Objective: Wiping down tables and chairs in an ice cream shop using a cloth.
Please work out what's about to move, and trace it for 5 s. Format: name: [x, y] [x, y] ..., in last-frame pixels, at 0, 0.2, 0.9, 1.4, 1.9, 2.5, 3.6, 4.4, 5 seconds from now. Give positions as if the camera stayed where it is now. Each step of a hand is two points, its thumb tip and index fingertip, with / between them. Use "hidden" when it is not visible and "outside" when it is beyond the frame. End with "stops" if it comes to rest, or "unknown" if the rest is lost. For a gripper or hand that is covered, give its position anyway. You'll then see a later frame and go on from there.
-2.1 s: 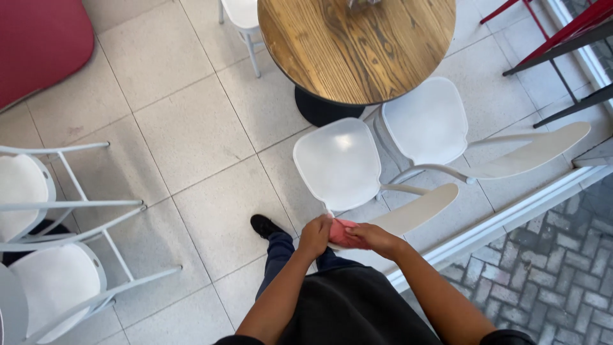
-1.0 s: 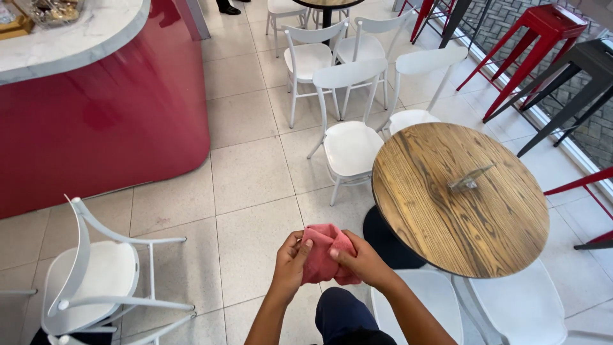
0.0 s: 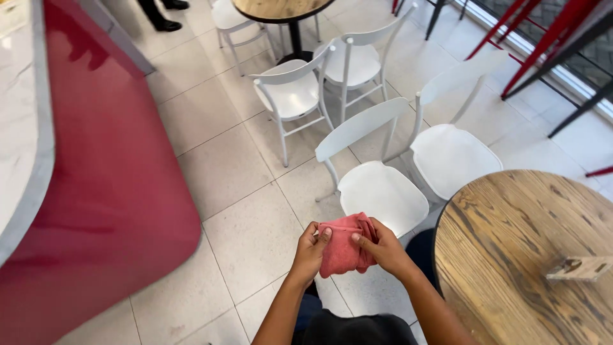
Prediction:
pink cleaning cloth: [345, 245] [347, 205] [374, 191] [397, 201] [407, 199] [393, 218] [408, 183] [419, 198] [416, 202]
left hand: [329, 228]/[331, 230] [339, 189]/[336, 192] [376, 185]/[375, 187] [388, 196]/[390, 191] [359, 177]/[354, 172] [361, 169]/[355, 170] [362, 179]/[358, 172] [363, 188]/[358, 174] [362, 187]/[356, 174]
right hand: [355, 236]/[354, 226] [353, 208]/[369, 182] [383, 194]/[384, 196] [406, 206]/[410, 206] [399, 192]/[413, 193] [380, 213]/[392, 208] [394, 175]/[408, 175] [409, 190]/[430, 197] [407, 193]/[425, 197]

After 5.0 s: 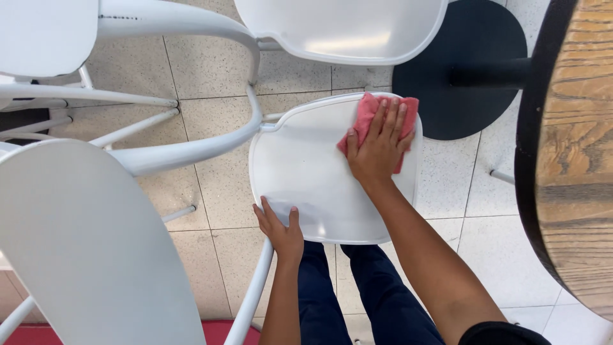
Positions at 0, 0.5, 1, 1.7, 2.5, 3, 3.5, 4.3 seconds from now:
pink cleaning cloth: [379, 127] [323, 163] [375, 123] [395, 151] [386, 181] [256, 170] [388, 161] [376, 199]
left hand: [294, 210]/[263, 198] [292, 208]/[264, 198] [285, 205]/[257, 199] [267, 209]/[251, 201] [265, 210]/[250, 202] [262, 211]/[244, 205] [268, 214]/[250, 205] [265, 214]/[250, 204]
right hand: [350, 128]/[380, 101] [305, 185]/[307, 153] [341, 137]/[359, 106] [376, 169]/[378, 143] [369, 197]/[371, 172] [248, 189]/[247, 163] [365, 171]/[385, 143] [357, 214]/[367, 182]

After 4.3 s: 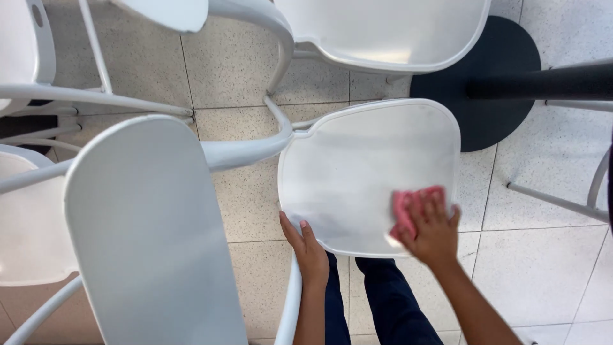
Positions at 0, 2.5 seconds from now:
pink cleaning cloth: [418, 211] [135, 217]
left hand: [303, 224]/[284, 214] outside
right hand: [396, 226]/[407, 193] [88, 274]/[152, 186]

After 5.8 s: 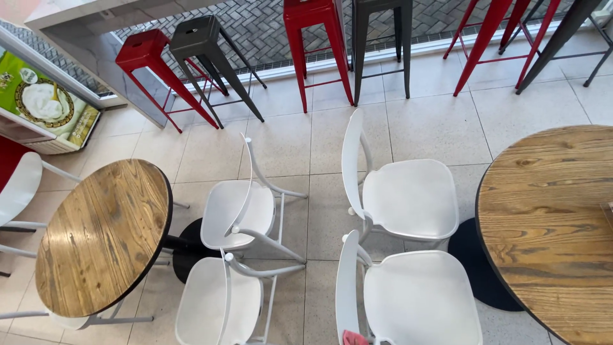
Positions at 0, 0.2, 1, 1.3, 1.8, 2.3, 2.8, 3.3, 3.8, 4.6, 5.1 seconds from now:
pink cleaning cloth: [353, 338] [348, 279] [350, 319] [349, 253] outside outside outside [241, 329] [315, 230] [362, 103] [380, 74]
right hand: [344, 251]/[362, 232] [339, 262]/[354, 243] [334, 335]/[340, 305] [334, 269]/[350, 246] outside outside [241, 335]/[238, 315] [255, 311]/[269, 327] [340, 216]/[332, 226] [381, 107]/[377, 114] [398, 78]/[399, 83]

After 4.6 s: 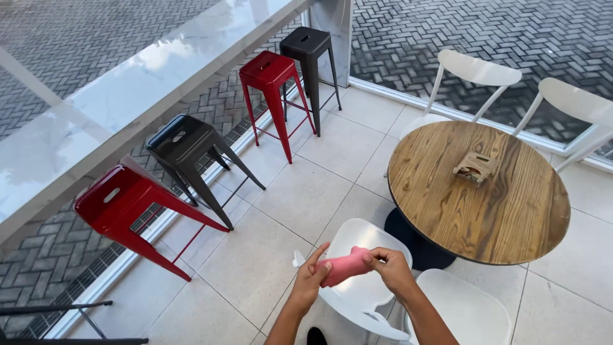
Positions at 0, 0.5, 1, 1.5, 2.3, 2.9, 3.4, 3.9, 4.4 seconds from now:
pink cleaning cloth: [345, 265] [320, 228] [263, 172] [263, 125] [327, 79] [414, 68] [438, 126] [444, 148] [431, 126]
left hand: [330, 264]/[329, 243] [307, 223]/[309, 208] [254, 185]/[257, 175] [256, 119]/[257, 121] [323, 72]/[323, 73] [411, 59]/[412, 63] [422, 93]/[421, 97] [443, 114]/[448, 112] [449, 108]/[447, 112]
right hand: [363, 256]/[362, 261] [336, 219]/[338, 221] [271, 173]/[272, 168] [277, 121]/[279, 122] [334, 77]/[332, 80] [414, 68]/[418, 75] [431, 122]/[441, 128] [446, 144]/[452, 152] [427, 119]/[435, 122]

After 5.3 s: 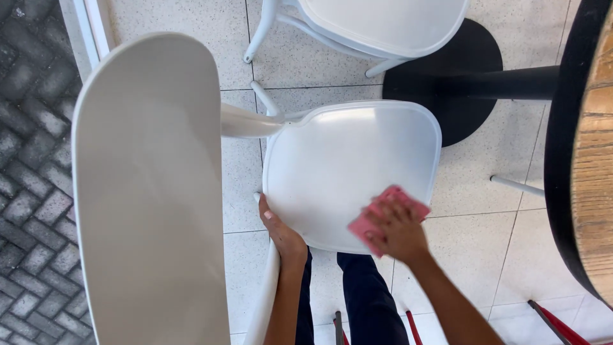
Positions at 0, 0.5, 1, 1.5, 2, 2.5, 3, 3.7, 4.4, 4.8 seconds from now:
pink cleaning cloth: [388, 219] [306, 174] [383, 156] [400, 188] [285, 174] [411, 155] [286, 161] [374, 128] [369, 127] [368, 232]
left hand: [267, 210]/[262, 191] [273, 208]/[264, 193] [277, 207]/[262, 193] [280, 208]/[264, 194] [274, 206]/[263, 190] [278, 210]/[264, 196] [279, 209]/[263, 195] [285, 210]/[264, 198] [287, 209]/[262, 198] [284, 216]/[262, 203]
right hand: [364, 231]/[364, 208] [285, 192]/[287, 164] [355, 154]/[380, 132] [378, 205]/[383, 176] [274, 200]/[271, 176] [381, 164]/[398, 139] [271, 186]/[267, 157] [334, 146]/[357, 119] [328, 137]/[349, 112] [355, 248]/[351, 226]

